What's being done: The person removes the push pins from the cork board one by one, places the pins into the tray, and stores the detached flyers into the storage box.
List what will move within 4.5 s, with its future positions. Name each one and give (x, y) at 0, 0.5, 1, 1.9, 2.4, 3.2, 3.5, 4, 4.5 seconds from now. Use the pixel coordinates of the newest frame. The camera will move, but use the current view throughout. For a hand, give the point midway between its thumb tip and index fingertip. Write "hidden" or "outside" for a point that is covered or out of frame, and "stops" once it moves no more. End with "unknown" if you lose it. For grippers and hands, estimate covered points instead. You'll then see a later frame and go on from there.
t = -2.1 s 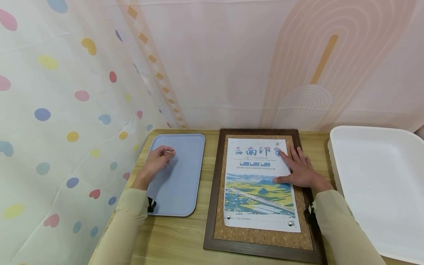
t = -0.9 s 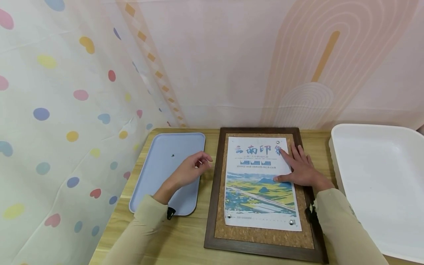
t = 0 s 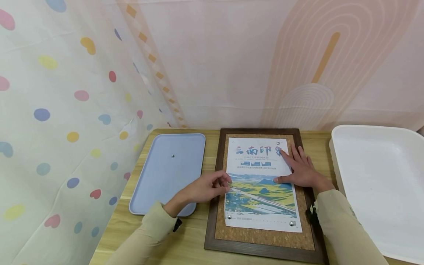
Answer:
left hand: (220, 186) (225, 196) (225, 204) (222, 218) stops

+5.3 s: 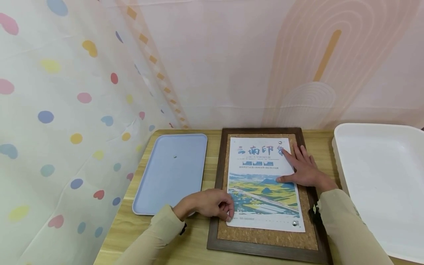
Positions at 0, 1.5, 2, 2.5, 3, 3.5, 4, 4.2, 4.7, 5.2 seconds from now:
silver push pin: (231, 218) (228, 201) (216, 186) (207, 174) (197, 167) (192, 163) (187, 161) (187, 161) hidden hidden
left hand: (221, 218) (217, 201) (206, 186) (197, 174) (189, 167) (184, 163) (179, 160) (177, 159) stops

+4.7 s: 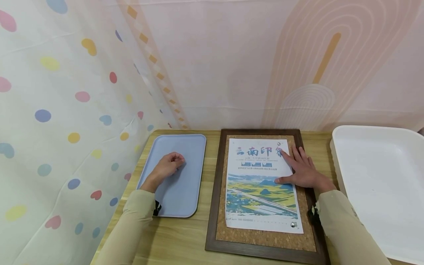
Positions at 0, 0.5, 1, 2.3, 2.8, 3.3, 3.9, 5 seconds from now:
left hand: (174, 160) (174, 159) (174, 160) (175, 160) (175, 160) (174, 158) (202, 162) (249, 193)

